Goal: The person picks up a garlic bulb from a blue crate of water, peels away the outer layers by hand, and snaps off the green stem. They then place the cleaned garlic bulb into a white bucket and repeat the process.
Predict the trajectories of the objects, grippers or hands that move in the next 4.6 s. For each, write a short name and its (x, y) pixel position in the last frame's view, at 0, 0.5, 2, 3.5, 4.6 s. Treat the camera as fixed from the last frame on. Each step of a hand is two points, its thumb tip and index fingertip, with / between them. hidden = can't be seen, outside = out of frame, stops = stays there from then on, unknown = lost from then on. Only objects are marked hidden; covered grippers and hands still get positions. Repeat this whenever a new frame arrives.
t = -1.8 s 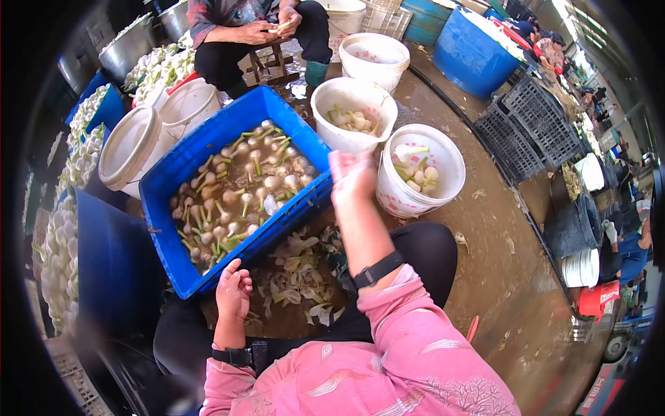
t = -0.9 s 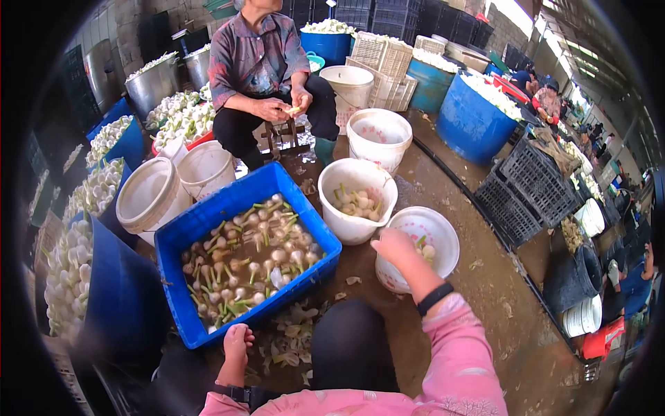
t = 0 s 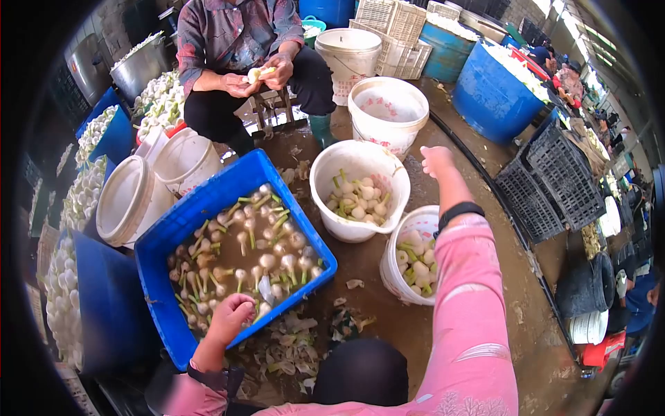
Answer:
empty white bucket with stained rim: (387, 116) (386, 114) (438, 162) (440, 363) (440, 363)
left hand: (249, 305)/(254, 305) (272, 326)/(274, 302) (272, 320)/(271, 304) (165, 341)/(170, 334) (176, 323)/(191, 320)
right hand: (419, 148)/(422, 160) (404, 115)/(402, 128) (452, 182)/(446, 184) (437, 352)/(435, 348) (190, 333)/(176, 313)

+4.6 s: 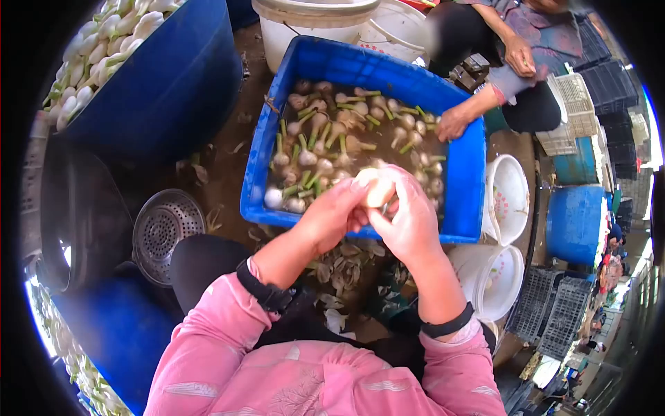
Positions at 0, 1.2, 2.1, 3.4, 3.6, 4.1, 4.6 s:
garlic bulb with green stem: (376, 187) (361, 231) (369, 266) (378, 262) (365, 248) (361, 247) (448, 297)
left hand: (364, 181)/(376, 190) (343, 221)/(375, 235) (383, 268)/(385, 255) (371, 269)/(383, 246) (335, 211)/(348, 200) (351, 232)/(381, 229) (386, 280)/(390, 272)
right hand: (374, 206)/(385, 174) (405, 257)/(403, 249) (381, 273)/(380, 273) (398, 256)/(385, 256) (388, 265)/(374, 248) (439, 229)/(426, 223) (455, 282)/(447, 280)

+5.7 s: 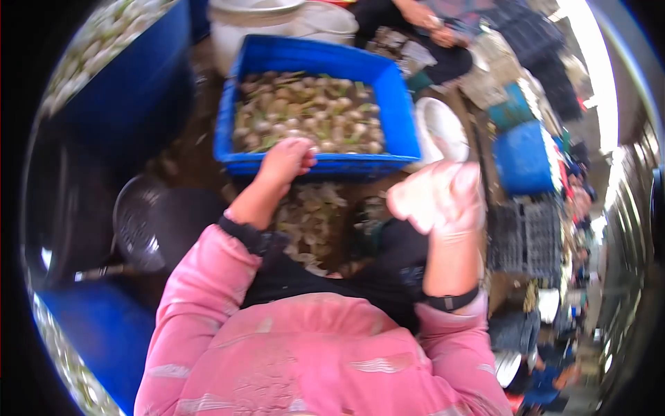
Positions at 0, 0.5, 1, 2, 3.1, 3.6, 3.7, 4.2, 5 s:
garlic bulb with green stem: hidden hidden (313, 128) (314, 120) (307, 125) (291, 114) (296, 116) (299, 121) (299, 127)
left hand: (307, 142)/(311, 147) (260, 113)/(268, 110) (280, 109)/(285, 110) (315, 123)/(307, 108) (316, 131)/(310, 120) (284, 109)/(303, 106) (290, 110)/(303, 108) (298, 115)/(306, 107) (288, 107)/(307, 116)
right hand: (479, 183)/(459, 214) (328, 140)/(331, 144) (309, 123)/(308, 123) (330, 124)/(332, 126) (326, 123)/(328, 118) (355, 135)/(351, 137) (345, 116)/(341, 114) (344, 110)/(345, 114) (335, 130)/(331, 132)

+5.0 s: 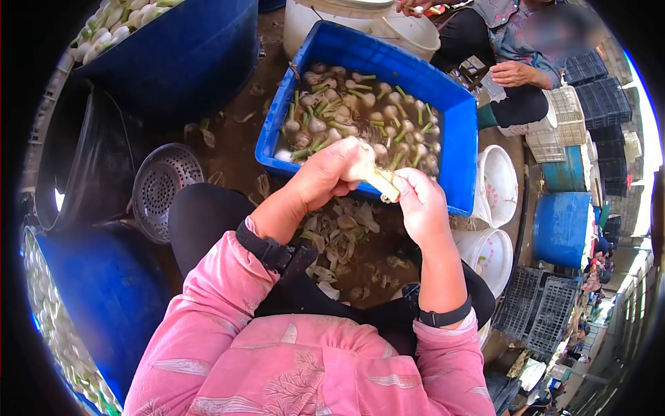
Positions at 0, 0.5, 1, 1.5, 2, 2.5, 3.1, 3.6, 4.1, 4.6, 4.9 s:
garlic bulb with green stem: (361, 164) (361, 159) (364, 176) (378, 184) (371, 165) (388, 185) (371, 163) (365, 162) (359, 168) (357, 167) (352, 164)
left hand: (354, 138)/(373, 151) (350, 155)/(366, 136) (373, 170)/(364, 166) (380, 195)/(389, 166) (386, 164)/(384, 158) (387, 182)/(399, 180) (371, 158)/(392, 150) (344, 135)/(374, 148) (353, 147)/(364, 154) (338, 135)/(366, 154) (340, 138)/(357, 154)
right hand: (400, 181)/(395, 181) (378, 187)/(382, 200) (380, 198)/(383, 201) (398, 184)/(385, 186) (430, 163)/(425, 155) (453, 172)/(436, 183) (415, 166)/(407, 174) (395, 186)/(402, 186) (382, 179)/(384, 176) (385, 183)/(386, 172) (375, 181)/(379, 184)

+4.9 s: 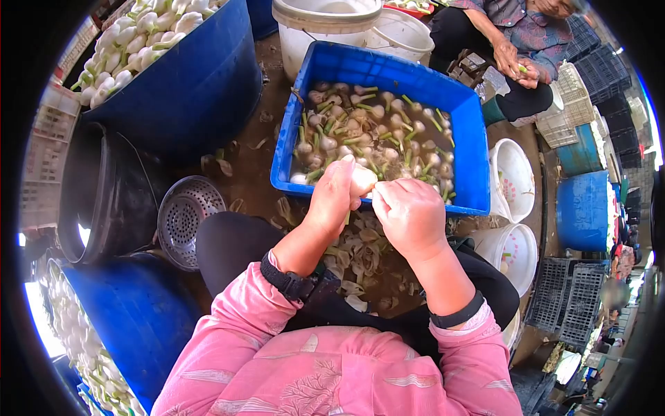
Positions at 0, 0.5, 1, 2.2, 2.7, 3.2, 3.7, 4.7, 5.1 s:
garlic bulb with green stem: (359, 181) (356, 180) (510, 190) hidden hidden hidden hidden hidden hidden
garlic bulb with green stem: hidden hidden hidden (344, 135) (359, 141) (371, 166) (351, 153) (368, 185) (365, 170)
left hand: (346, 158)/(364, 171) (349, 152)/(368, 157) (354, 166)/(361, 166) (295, 116)/(300, 113) (356, 138)/(356, 131) (369, 163)/(370, 152) (337, 143)/(356, 138) (365, 175)/(381, 165) (371, 182)/(379, 155)
right hand: (383, 195)/(386, 197) (411, 187)/(405, 179) (496, 194)/(491, 198) (339, 133)/(345, 137) (377, 145)/(381, 145) (398, 172)/(397, 172) (419, 162)/(417, 168) (408, 183)/(406, 199) (389, 184)/(384, 209)

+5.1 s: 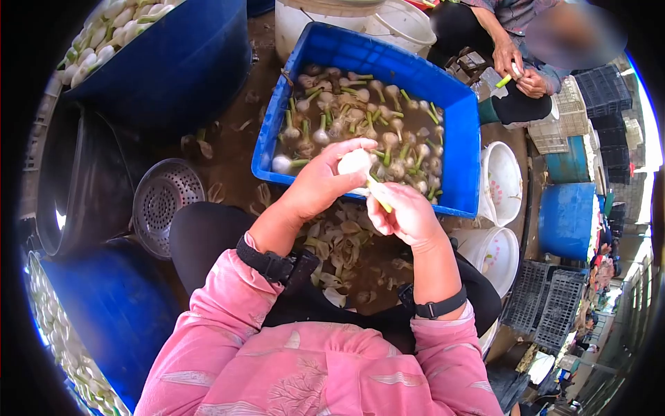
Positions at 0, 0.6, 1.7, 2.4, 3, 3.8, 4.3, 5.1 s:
garlic bulb with green stem: (356, 166) (367, 176) (542, 211) hidden hidden hidden hidden hidden
large garlic bulb with green stem: (283, 164) (283, 164) (283, 164) (283, 164) (354, 142) (370, 193) (363, 190) (338, 159)
left hand: (363, 181)/(373, 151) (351, 159)/(387, 157) (367, 190)/(367, 195) (351, 143)/(353, 142) (337, 124)/(343, 119) (373, 192)/(386, 173) (373, 210)/(374, 172) (322, 147)/(348, 156)
right hand: (381, 184)/(374, 209) (390, 215)/(409, 211) (555, 213)/(553, 224) (297, 166)/(300, 164) (382, 136)/(381, 119) (429, 195)/(430, 199) (397, 197)/(396, 202) (377, 223)/(400, 196)

